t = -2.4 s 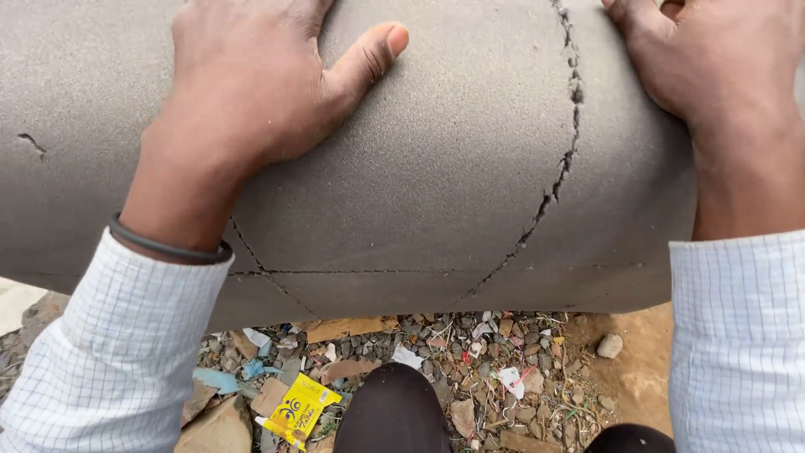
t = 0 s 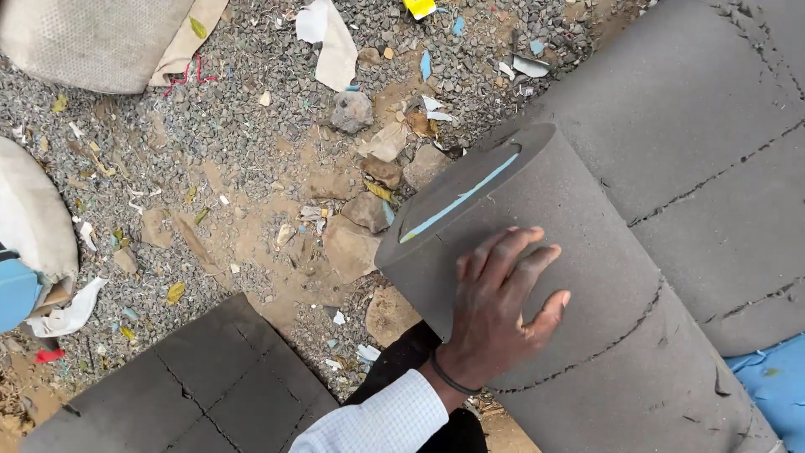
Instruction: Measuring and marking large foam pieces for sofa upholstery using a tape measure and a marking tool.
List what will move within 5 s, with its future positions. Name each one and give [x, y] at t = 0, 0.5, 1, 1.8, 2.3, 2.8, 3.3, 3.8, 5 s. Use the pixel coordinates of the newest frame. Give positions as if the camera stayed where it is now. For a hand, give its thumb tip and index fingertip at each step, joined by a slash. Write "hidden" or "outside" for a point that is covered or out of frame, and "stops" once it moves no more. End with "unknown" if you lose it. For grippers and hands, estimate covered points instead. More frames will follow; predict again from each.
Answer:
grey foam piece with blue insert: [585, 321] [549, 288] [503, 254] [511, 229] [506, 213] stops
thin metal hacksaw blade: hidden [722, 276] [534, 64] [423, 153] [441, 158] [432, 174] [447, 168] [459, 162] [494, 126]
left hand: [561, 286]/[553, 250] [489, 233]/[437, 194] [466, 228]/[419, 199] [417, 220]/[409, 213] [406, 229]/[388, 222] [403, 227]/[388, 231] [412, 229]/[390, 228] [412, 228]/[397, 225] [427, 213]/[419, 207]

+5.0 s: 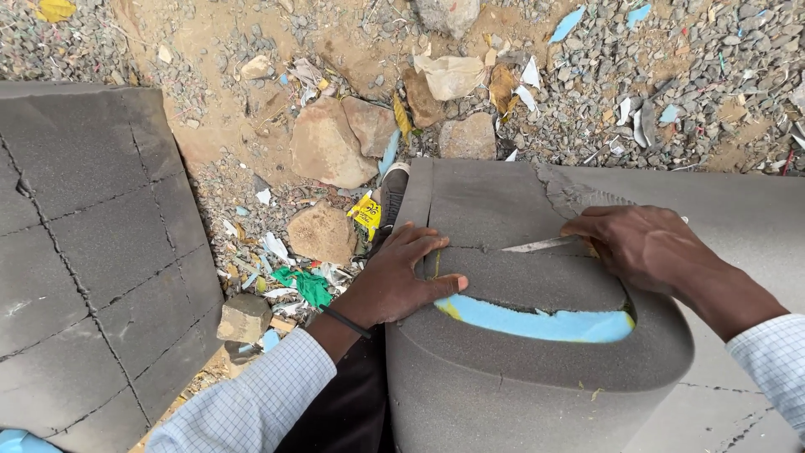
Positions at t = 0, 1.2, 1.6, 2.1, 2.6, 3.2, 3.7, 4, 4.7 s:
thin metal hacksaw blade: [591, 235] [640, 236] [669, 248] [675, 242] [686, 249] [703, 272] [715, 266] [712, 265] [689, 326]
left hand: [460, 285]/[447, 244] [461, 284]/[452, 247] [473, 289]/[455, 251] [698, 342]/[602, 265] [703, 343]/[607, 263] [694, 346]/[609, 270] [738, 323]/[651, 266] [702, 323]/[646, 266] [705, 320]/[643, 265]
right hand: [590, 225]/[558, 227] [617, 239]/[591, 235] [657, 248]/[633, 242] [652, 238]/[623, 234] [664, 246]/[639, 241] [691, 260]/[669, 260] [695, 261]/[679, 265] [697, 263]/[680, 263] [687, 311]/[670, 302]

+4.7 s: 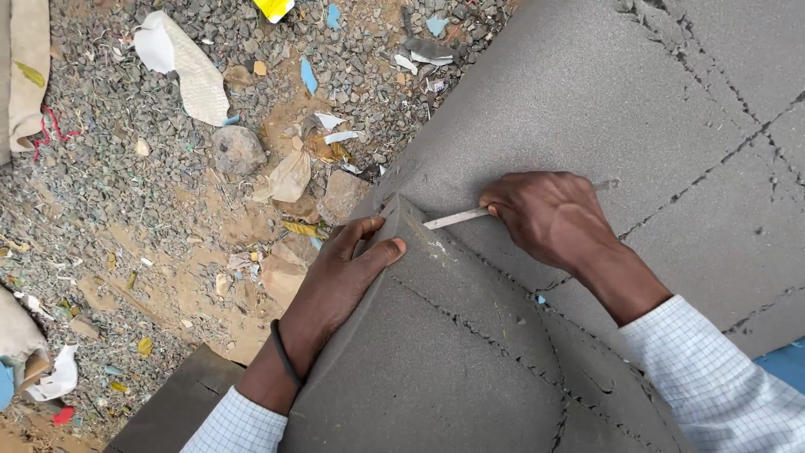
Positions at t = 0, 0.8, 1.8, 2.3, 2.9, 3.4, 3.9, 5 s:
thin metal hacksaw blade: [516, 206] [544, 116] outside [655, 93] [416, 116] [112, 246] [86, 246] hidden
yellow tape measure: hidden hidden outside [682, 151] [431, 204] [136, 333] [133, 354] [71, 414]
left hand: [408, 239]/[385, 221] [327, 291]/[344, 267] [436, 355]/[392, 260] [455, 290]/[416, 243] [168, 354]/[276, 198] [119, 319]/[170, 285] [157, 321]/[187, 315] [90, 376]/[98, 369]
right hand: [491, 201]/[481, 203] [567, 101]/[569, 108] outside unknown

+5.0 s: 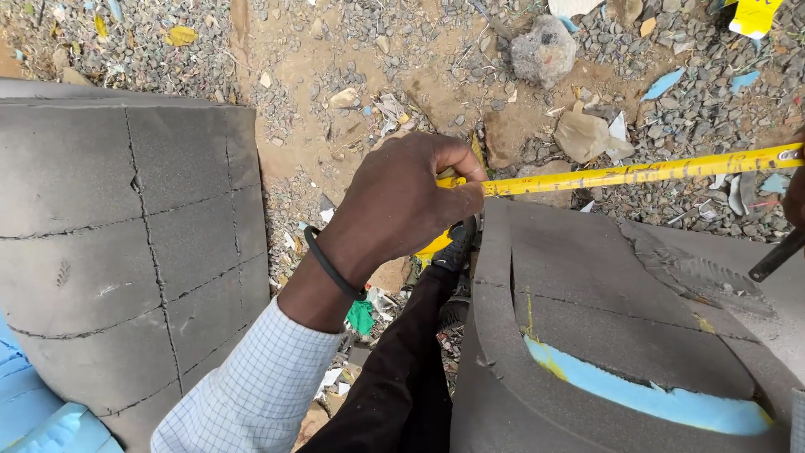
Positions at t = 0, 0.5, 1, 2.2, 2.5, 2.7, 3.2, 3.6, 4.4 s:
thin metal hacksaw blade: hidden hidden [756, 312] [762, 158] [756, 165] [759, 156] [773, 183] [741, 159] [698, 140]
yellow tape measure: [443, 214] [439, 199] [437, 178] [530, 208] [530, 212] [526, 208] [513, 197] stops
left hand: [477, 195]/[479, 193] [475, 181]/[478, 181] [472, 152]/[474, 155] [561, 184]/[565, 190] [562, 188]/[564, 191] [554, 184]/[560, 189] [541, 175]/[541, 177] [539, 180]/[538, 180] [540, 186]/[540, 187]

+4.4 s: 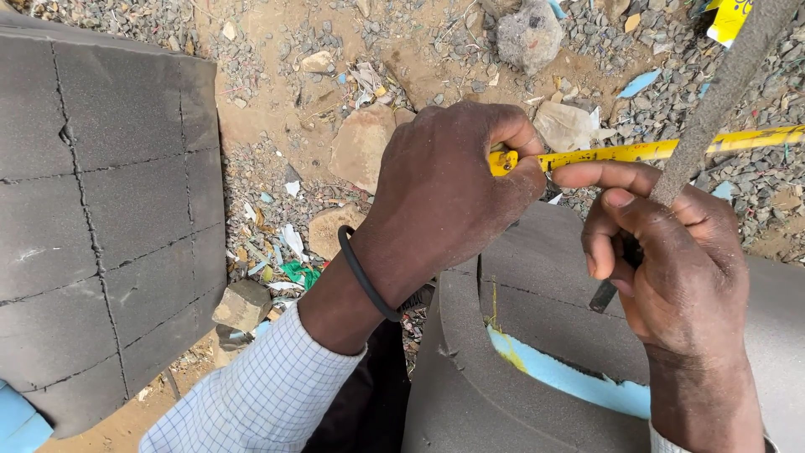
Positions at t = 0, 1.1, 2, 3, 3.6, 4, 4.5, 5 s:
thin metal hacksaw blade: [698, 136] [686, 140] [754, 242] [692, 123] [686, 117] [663, 109] [618, 144] [609, 140]
yellow tape measure: [499, 186] [498, 195] [444, 337] [442, 304] stops
left hand: [530, 172]/[528, 173] [534, 175]/[531, 179] [458, 286]/[444, 292] [449, 266]/[438, 275] stops
right hand: [627, 192]/[652, 257] [615, 190]/[561, 176] outside/[765, 153] [695, 135]/[634, 149] [712, 131]/[629, 151] [673, 153]/[658, 148] [631, 167]/[634, 152] [622, 163]/[620, 152]

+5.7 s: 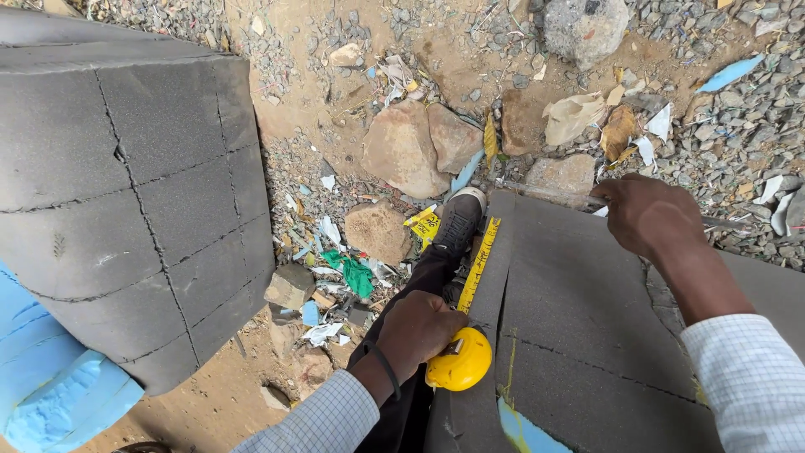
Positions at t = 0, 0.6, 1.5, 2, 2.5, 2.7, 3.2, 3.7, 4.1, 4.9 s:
thin metal hacksaw blade: [623, 205] [620, 199] [605, 206] [600, 203] [595, 199] [623, 192] [736, 261] [767, 283] [770, 270] outside
yellow tape measure: [459, 359] [465, 364] [467, 364] [466, 363] [465, 364] [465, 365] [518, 395] outside outside [666, 435]
left hand: [467, 318]/[451, 333] [471, 320]/[451, 337] [471, 320]/[451, 335] [469, 319]/[451, 335] [468, 320]/[450, 337] [469, 321]/[450, 337] [522, 336]/[502, 354] [646, 389]/[638, 404] [650, 395]/[638, 403] [634, 380]/[624, 386]
right hand: [619, 200]/[593, 191] [624, 204]/[596, 191] [611, 213]/[580, 201] [613, 213]/[582, 195] [594, 207]/[567, 191] [622, 195]/[602, 185] [761, 262]/[736, 251] [766, 278]/[754, 257] [778, 276]/[768, 253] [803, 267]/[791, 302]

